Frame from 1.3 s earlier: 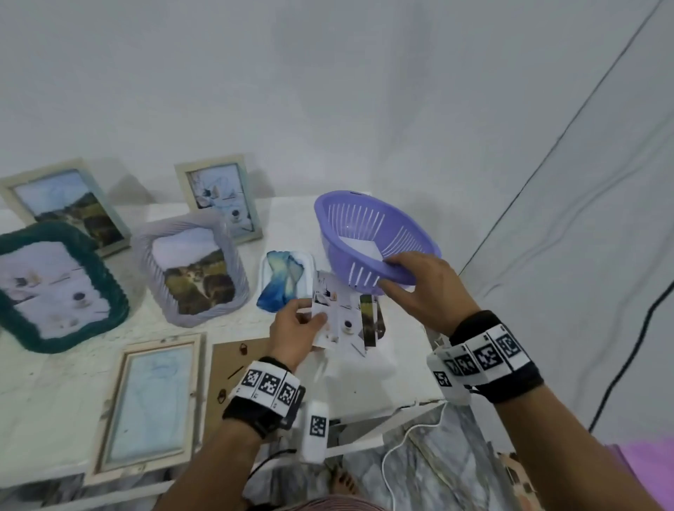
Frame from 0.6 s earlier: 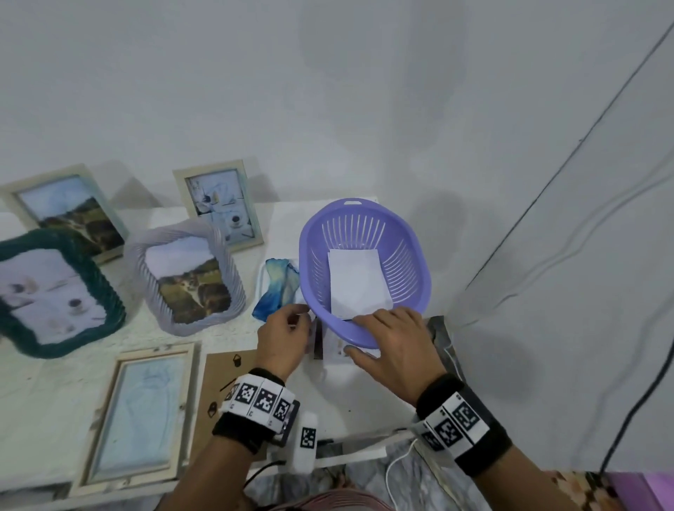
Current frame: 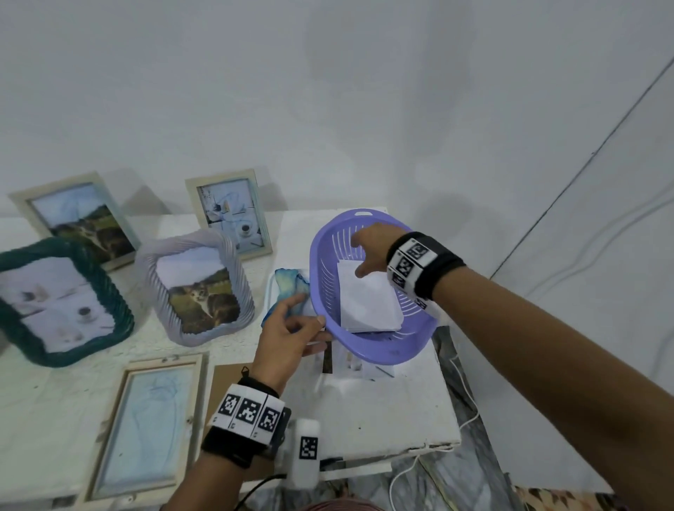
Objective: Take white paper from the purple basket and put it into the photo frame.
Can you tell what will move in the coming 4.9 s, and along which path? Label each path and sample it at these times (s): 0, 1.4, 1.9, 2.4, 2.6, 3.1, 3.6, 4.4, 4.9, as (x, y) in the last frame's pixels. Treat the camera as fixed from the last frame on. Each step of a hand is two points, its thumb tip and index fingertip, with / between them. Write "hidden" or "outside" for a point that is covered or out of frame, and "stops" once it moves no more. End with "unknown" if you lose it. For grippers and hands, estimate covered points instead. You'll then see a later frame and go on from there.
purple plastic basket: (371, 287) (402, 273) stops
white paper sheet: (369, 297) (268, 312) (136, 400) (142, 430) (136, 432) (149, 427) (149, 427) hidden hidden
beige photo frame with interior picture: (144, 430) (144, 430) (144, 430) (144, 430) (144, 430) (144, 430) (144, 430) (144, 430) (96, 447)
brown back panel: (226, 395) (226, 395) (226, 395) (226, 395) (226, 395) (199, 428) (219, 415) (118, 436) (131, 432)
left hand: (323, 315)/(309, 293) (247, 309)/(250, 293) (105, 396)/(111, 384) (85, 434)/(108, 405) (88, 441)/(107, 406) (90, 440)/(109, 403) (90, 441)/(108, 403) (89, 438)/(109, 402) (99, 440)/(112, 401)
right hand: (356, 273)/(358, 246) (286, 251)/(273, 229) (193, 390)/(193, 379) (179, 418)/(193, 397) (169, 421)/(185, 400) (199, 421)/(211, 410) (228, 424)/(251, 396) (136, 435)/(151, 419) (189, 433)/(180, 419)

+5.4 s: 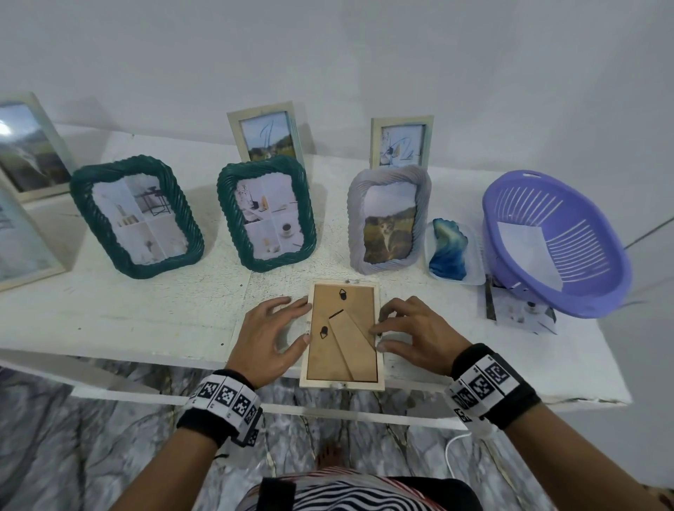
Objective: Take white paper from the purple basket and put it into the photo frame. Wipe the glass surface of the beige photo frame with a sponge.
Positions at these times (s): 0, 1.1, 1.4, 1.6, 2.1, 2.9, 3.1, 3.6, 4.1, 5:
beige photo frame with interior picture: (343, 334) (344, 335) (345, 336) (344, 336) (342, 336) (338, 336) (337, 336) (329, 343) (375, 334) (357, 328)
left hand: (309, 335)/(311, 304) (309, 334)/(315, 313) (308, 336)/(313, 312) (309, 336)/(313, 311) (308, 336)/(313, 311) (309, 335)/(313, 310) (309, 335)/(313, 310) (311, 318)/(318, 300) (319, 277)/(347, 272) (321, 290)/(313, 262)
right hand: (376, 347)/(370, 334) (369, 323)/(366, 308) (371, 298)/(364, 284) (372, 299)/(360, 284) (358, 320)/(350, 287) (337, 375)/(342, 330) (341, 368)/(344, 323) (362, 341)/(356, 319) (402, 298)/(393, 286) (446, 246)/(451, 234)

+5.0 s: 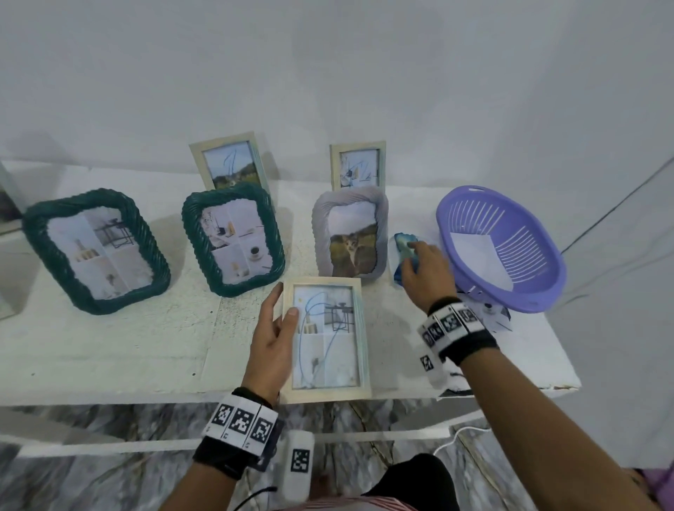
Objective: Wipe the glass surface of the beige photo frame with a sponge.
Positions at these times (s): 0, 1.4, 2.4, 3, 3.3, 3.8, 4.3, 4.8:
beige photo frame with interior picture: (325, 338) (330, 340) (328, 345) (329, 346) (338, 342) (332, 331) (318, 324) (319, 324)
blue-green sponge: (405, 256) (340, 320) (323, 320) (323, 357) (323, 350) (323, 367) (326, 344) (320, 352)
left hand: (292, 309)/(283, 282) (305, 306)/(302, 273) (297, 307)/(291, 273) (294, 307)/(289, 274) (304, 304)/(299, 270) (297, 291)/(289, 262) (281, 294)/(273, 264) (277, 292)/(270, 261)
right hand: (407, 258)/(410, 246) (343, 319)/(335, 307) (340, 337)/(327, 324) (342, 366)/(322, 355) (339, 370)/(317, 358) (339, 379)/(316, 371) (349, 367)/(330, 342) (343, 369)/(330, 351)

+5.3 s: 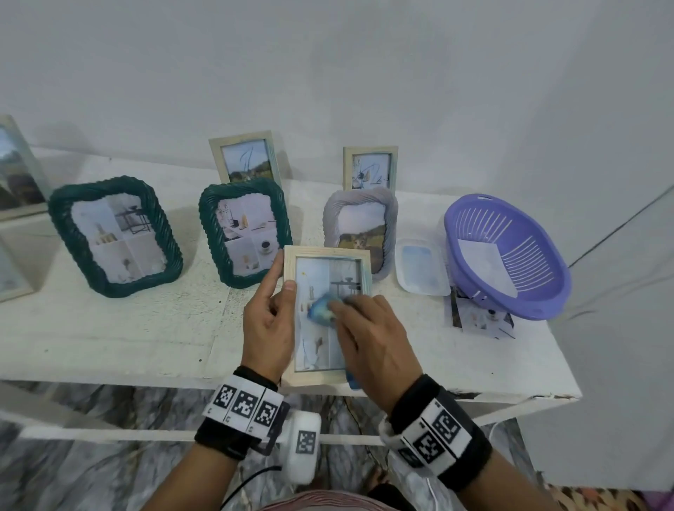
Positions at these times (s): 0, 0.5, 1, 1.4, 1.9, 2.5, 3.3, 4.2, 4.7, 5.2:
beige photo frame with interior picture: (327, 315) (332, 317) (332, 311) (334, 313) (333, 312) (333, 318) (336, 307) (362, 307) (375, 313) (414, 320)
blue-green sponge: (323, 311) (313, 339) (317, 336) (317, 347) (339, 334) (392, 321) (414, 246) (426, 264) stops
left hand: (290, 283)/(280, 253) (295, 282)/(290, 252) (296, 276)/(291, 249) (296, 278)/(292, 251) (296, 277)/(290, 250) (292, 284)/(285, 256) (296, 278)/(292, 250) (359, 287)/(324, 264) (386, 286)/(378, 291) (419, 295)/(391, 270)
right hand: (348, 329)/(338, 310) (337, 350)/(321, 347) (334, 347)/(318, 345) (331, 360)/(313, 360) (349, 343)/(337, 341) (389, 300)/(371, 288) (416, 270)/(411, 244) (393, 300)/(375, 293) (382, 328)/(382, 297) (433, 303)/(413, 313)

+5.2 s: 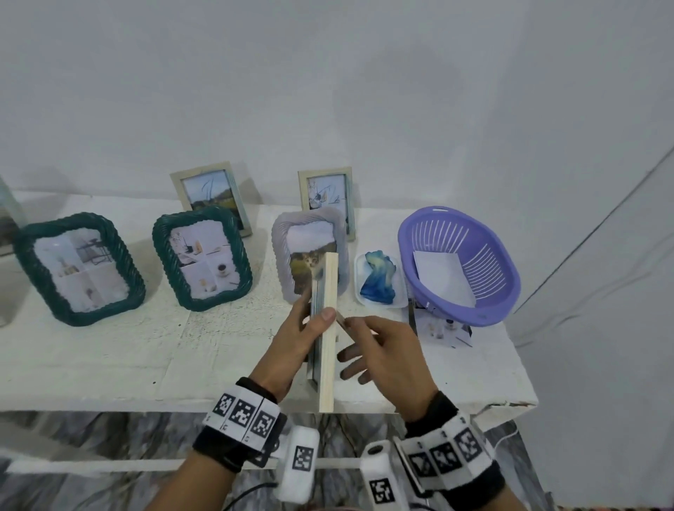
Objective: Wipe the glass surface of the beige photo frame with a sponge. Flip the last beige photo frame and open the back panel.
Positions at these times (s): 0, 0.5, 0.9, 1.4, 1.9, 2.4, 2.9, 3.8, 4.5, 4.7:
beige photo frame with interior picture: (325, 330) (334, 333) (240, 289) outside (50, 162) (76, 193) (82, 197) (101, 202) stops
beige photo frame with landscape picture: (210, 194) (210, 194) (210, 194) (210, 194) (210, 194) (210, 194) (210, 194) (199, 198) (170, 117) (197, 142)
left hand: (334, 306)/(326, 284) (269, 277)/(321, 308) (167, 231)/(236, 254) outside/(25, 104) (27, 136)/(36, 150) (54, 172)/(49, 180) (57, 174)/(68, 183) (177, 178)/(173, 182) (133, 56)/(147, 74) (164, 75)/(180, 93)
right hand: (354, 313)/(339, 324) (378, 299)/(344, 304) (296, 249)/(282, 253) (77, 83)/(69, 53) (100, 131)/(101, 131) (119, 164)/(121, 167) (122, 165)/(122, 163) (218, 164)/(217, 165) (214, 70)/(214, 89) (256, 101)/(216, 130)

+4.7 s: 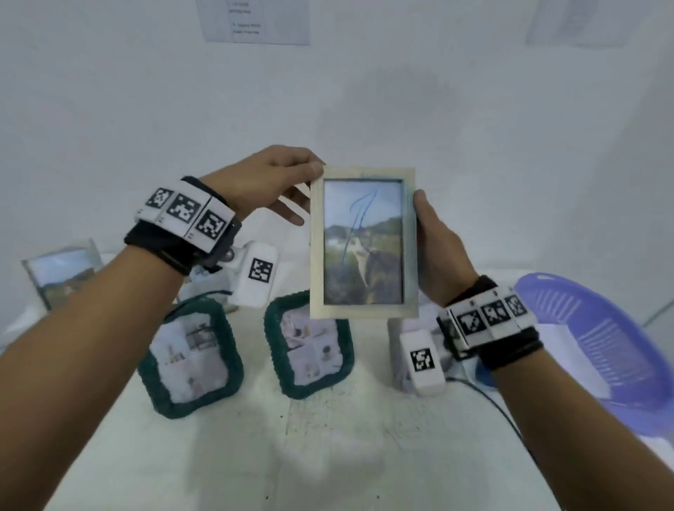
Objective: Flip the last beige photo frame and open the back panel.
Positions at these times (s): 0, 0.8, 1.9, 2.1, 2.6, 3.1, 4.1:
beige photo frame with landscape picture: (363, 242) (466, 448) (436, 486) stops
left hand: (323, 170)/(332, 185) (524, 464)/(398, 364) (395, 465)/(395, 453) (406, 474)/(395, 454) (410, 480)/(407, 456) (409, 465)/(395, 461) (406, 470)/(396, 449)
right hand: (418, 194)/(376, 226) (509, 390)/(450, 380) (470, 490)/(460, 470) (465, 494)/(469, 492) (474, 486)/(465, 455) (473, 483)/(463, 444) (423, 416)/(433, 412)

